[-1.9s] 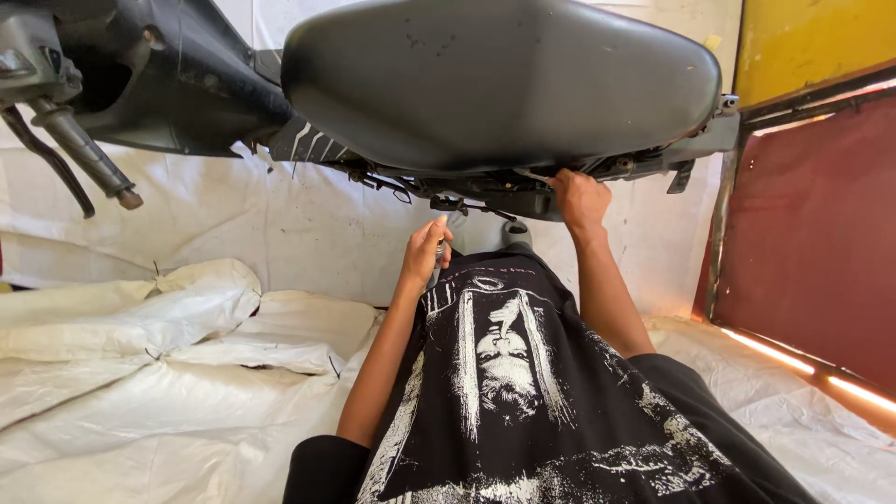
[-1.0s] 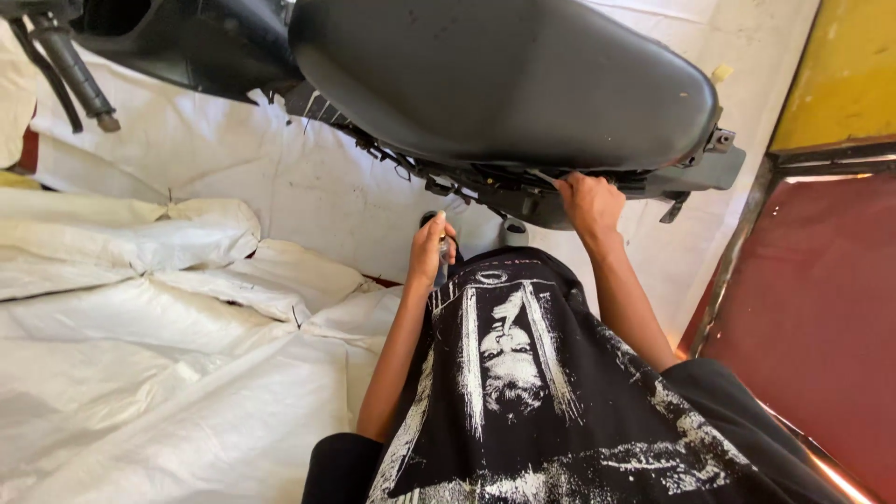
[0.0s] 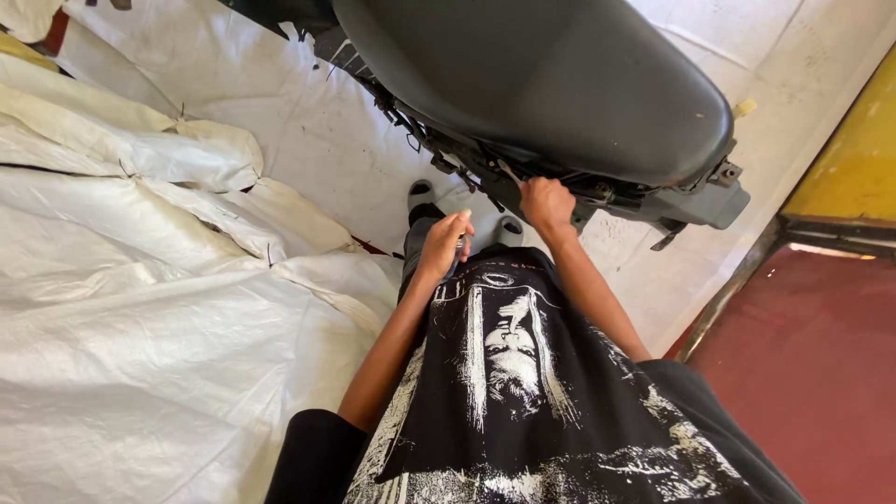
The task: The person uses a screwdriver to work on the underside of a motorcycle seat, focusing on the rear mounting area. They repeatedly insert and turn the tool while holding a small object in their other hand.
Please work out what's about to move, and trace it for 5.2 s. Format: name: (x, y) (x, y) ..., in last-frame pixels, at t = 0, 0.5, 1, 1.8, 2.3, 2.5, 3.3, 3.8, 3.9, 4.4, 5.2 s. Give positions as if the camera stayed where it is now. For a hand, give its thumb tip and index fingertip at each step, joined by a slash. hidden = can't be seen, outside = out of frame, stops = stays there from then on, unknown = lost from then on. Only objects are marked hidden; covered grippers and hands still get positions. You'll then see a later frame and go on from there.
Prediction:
thin grey brush-like tool: (514, 176) (507, 174) (498, 168) (483, 169) (491, 178) (492, 177) (507, 187) (523, 188) (528, 190) (580, 203) (589, 210)
small clear spray bottle: (459, 245) (438, 205) (409, 161) (378, 168) (377, 170) (380, 171) (388, 174) (412, 185) (422, 189) (460, 199) (503, 225)
left hand: (467, 214)/(472, 235) (446, 186)/(446, 207) (413, 167)/(402, 186) (392, 161)/(378, 176) (392, 160)/(377, 174) (398, 161)/(385, 176) (408, 161)/(398, 177) (430, 172)/(420, 191) (442, 177)/(431, 195) (483, 183)/(471, 202) (526, 205)/(514, 224)
right hand: (522, 187)/(532, 196) (512, 182)/(527, 189) (503, 176)/(514, 183) (486, 183)/(480, 197) (493, 189)/(492, 201) (494, 192)/(491, 204) (509, 200)/(508, 213) (528, 201)/(529, 211) (533, 204)/(533, 216) (589, 218)/(587, 228) (594, 225)/(592, 235)

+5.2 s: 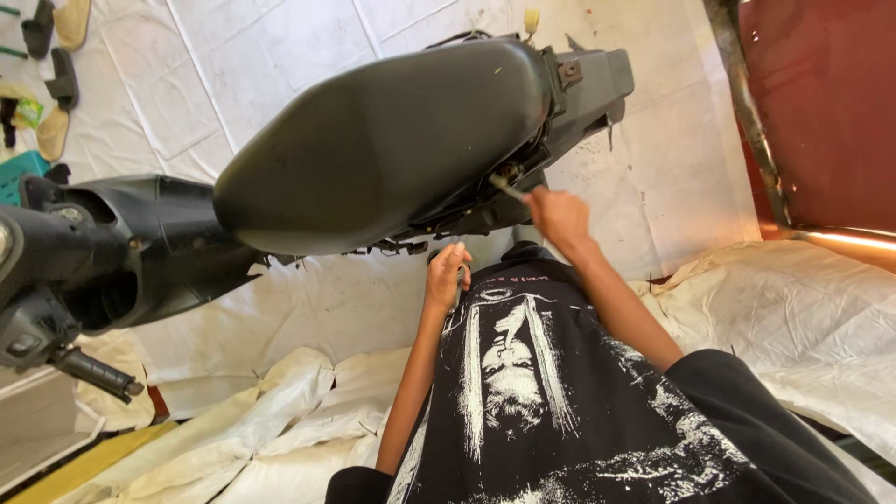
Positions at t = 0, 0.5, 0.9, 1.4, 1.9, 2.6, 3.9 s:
thin grey brush-like tool: (514, 192) (524, 186) (525, 182) (528, 184) (549, 178) (546, 181) (543, 189)
small clear spray bottle: (461, 273) (470, 268) (474, 265) (477, 268) (483, 272) (483, 271) (490, 276)
left hand: (460, 245)/(470, 262) (472, 239)/(481, 256) (476, 238)/(485, 255) (478, 240)/(486, 258) (486, 245)/(493, 261) (488, 245)/(495, 262) (494, 247)/(499, 263)
right hand: (528, 198)/(537, 204) (536, 195)/(547, 206) (538, 192)/(549, 203) (540, 195)/(548, 206) (561, 189)/(571, 202) (556, 190)/(564, 203) (552, 196)/(556, 208)

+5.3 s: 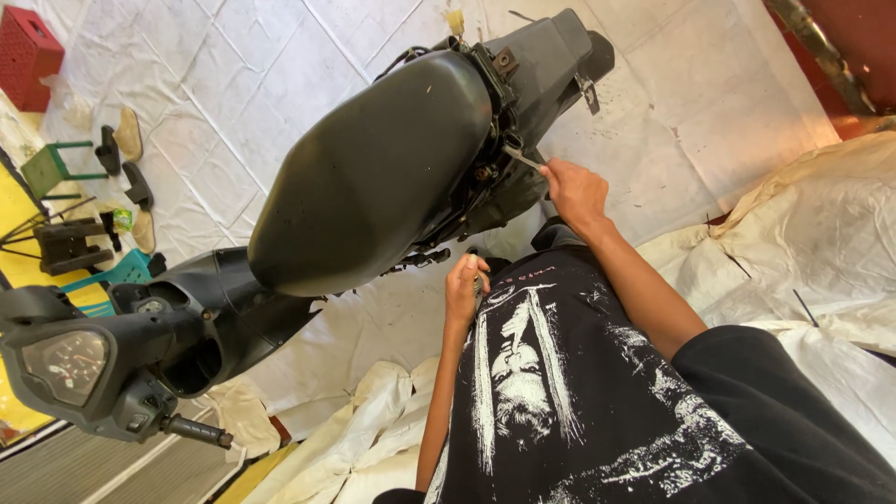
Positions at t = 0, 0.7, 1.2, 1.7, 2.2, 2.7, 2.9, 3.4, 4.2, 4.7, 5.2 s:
thin grey brush-like tool: (529, 162) (523, 171) (517, 174) (498, 175) (482, 184) (477, 187) (488, 182) (485, 170) (487, 162) (491, 173) (501, 178)
small clear spray bottle: (477, 283) (477, 280) (477, 285) (460, 282) (426, 279) (420, 289) (422, 290) (429, 286) (453, 267) (467, 262) (478, 265)
left hand: (472, 257)/(486, 268) (469, 253)/(486, 264) (473, 258)/(487, 270) (460, 257)/(473, 271) (422, 263)/(429, 277) (420, 272)/(428, 289) (420, 274)/(430, 289) (426, 269)/(436, 285) (447, 247)/(460, 262) (460, 241)/(474, 257) (472, 247)/(484, 261)
right hand: (542, 167)/(554, 179) (537, 176)/(549, 188) (531, 182)/(541, 194) (510, 178)/(522, 192) (490, 192)/(505, 202) (483, 198)/(500, 204) (495, 190)/(512, 198) (490, 174)/(511, 172) (500, 156)/(510, 173) (503, 179)/(517, 192) (510, 185)/(524, 197)

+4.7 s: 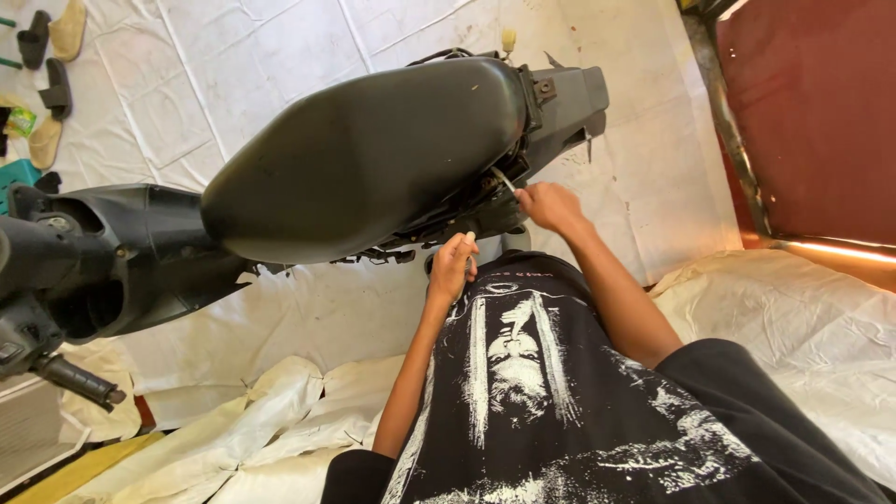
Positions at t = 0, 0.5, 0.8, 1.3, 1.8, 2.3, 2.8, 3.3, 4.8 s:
thin grey brush-like tool: (508, 185) (511, 193) (527, 183) (509, 196) (527, 186) (523, 190) (532, 178) (539, 176) (542, 149)
small clear spray bottle: (469, 259) (478, 264) (476, 267) (473, 271) (475, 270) (478, 270) (479, 268) (470, 272) (533, 214)
left hand: (470, 236)/(476, 256) (479, 245)/(483, 263) (479, 245)/(483, 263) (476, 248)/(481, 265) (478, 248)/(482, 265) (482, 249)/(485, 266) (482, 246)/(485, 263) (474, 259)/(476, 276) (534, 204)/(540, 217)
right hand: (519, 192)/(524, 209) (520, 201)/(526, 217) (528, 200)/(535, 208) (518, 210)/(525, 219) (529, 201)/(537, 213) (529, 202)/(534, 217) (537, 190)/(535, 210) (552, 187)/(553, 203) (552, 144)/(558, 142)

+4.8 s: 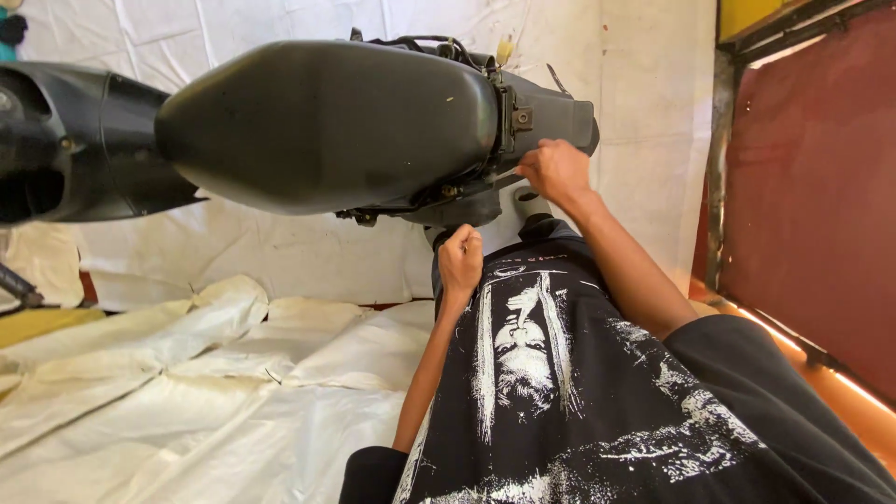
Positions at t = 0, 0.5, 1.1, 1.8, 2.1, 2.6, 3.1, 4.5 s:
thin grey brush-like tool: (510, 172) (506, 172) (505, 175) (501, 182) stops
small clear spray bottle: (473, 242) (495, 246) (501, 245) (494, 243) (493, 240) (495, 237) (493, 241) (490, 248)
left hand: (477, 233)/(480, 246) (499, 238)/(501, 256) (506, 237)/(508, 254) (500, 233)/(498, 243) (498, 229)/(497, 236) (505, 225)/(505, 235) (500, 230)/(503, 241) (497, 238)/(503, 248)
right hand: (520, 171)/(527, 170) (516, 171)/(522, 168) (517, 172)/(527, 171) (515, 180)/(526, 187) (511, 182)/(523, 184) (512, 179)/(522, 199) (505, 182)/(506, 201) (512, 186)/(508, 196)

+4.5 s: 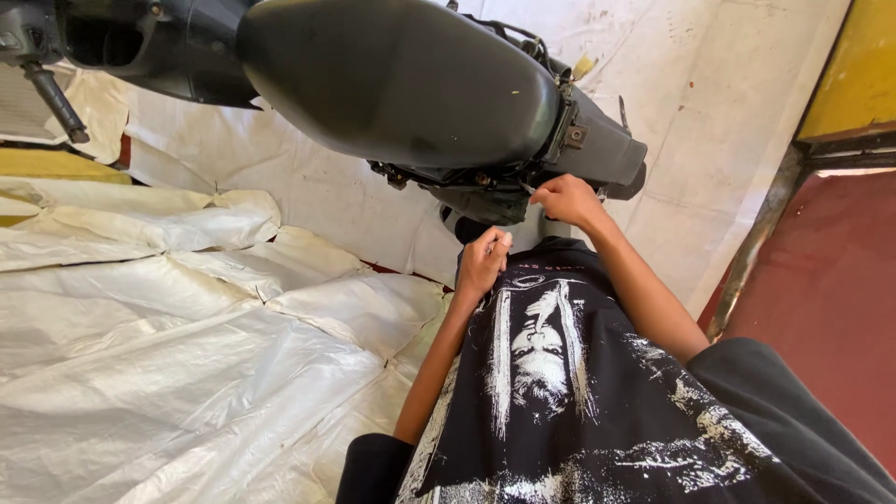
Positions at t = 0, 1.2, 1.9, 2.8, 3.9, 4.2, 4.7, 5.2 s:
thin grey brush-like tool: (529, 189) (538, 179) (533, 173) (534, 181) (514, 177) (509, 180) (509, 190) (497, 208)
small clear spray bottle: (498, 245) (499, 240) (496, 239) (504, 240) (474, 206) (460, 204) (445, 202) (423, 206)
left hand: (508, 238)/(510, 250) (508, 230)/(510, 242) (503, 231)/(507, 243) (508, 227)/(514, 240) (480, 195)/(479, 216) (466, 196)/(463, 215) (450, 197)/(447, 214) (430, 196)/(428, 214)
right hand: (540, 197)/(533, 205) (554, 184)/(546, 183) (545, 175)/(541, 176) (544, 172)/(541, 179) (525, 174)/(522, 182) (520, 176)/(517, 182) (518, 190)/(516, 194) (503, 218)/(509, 218)

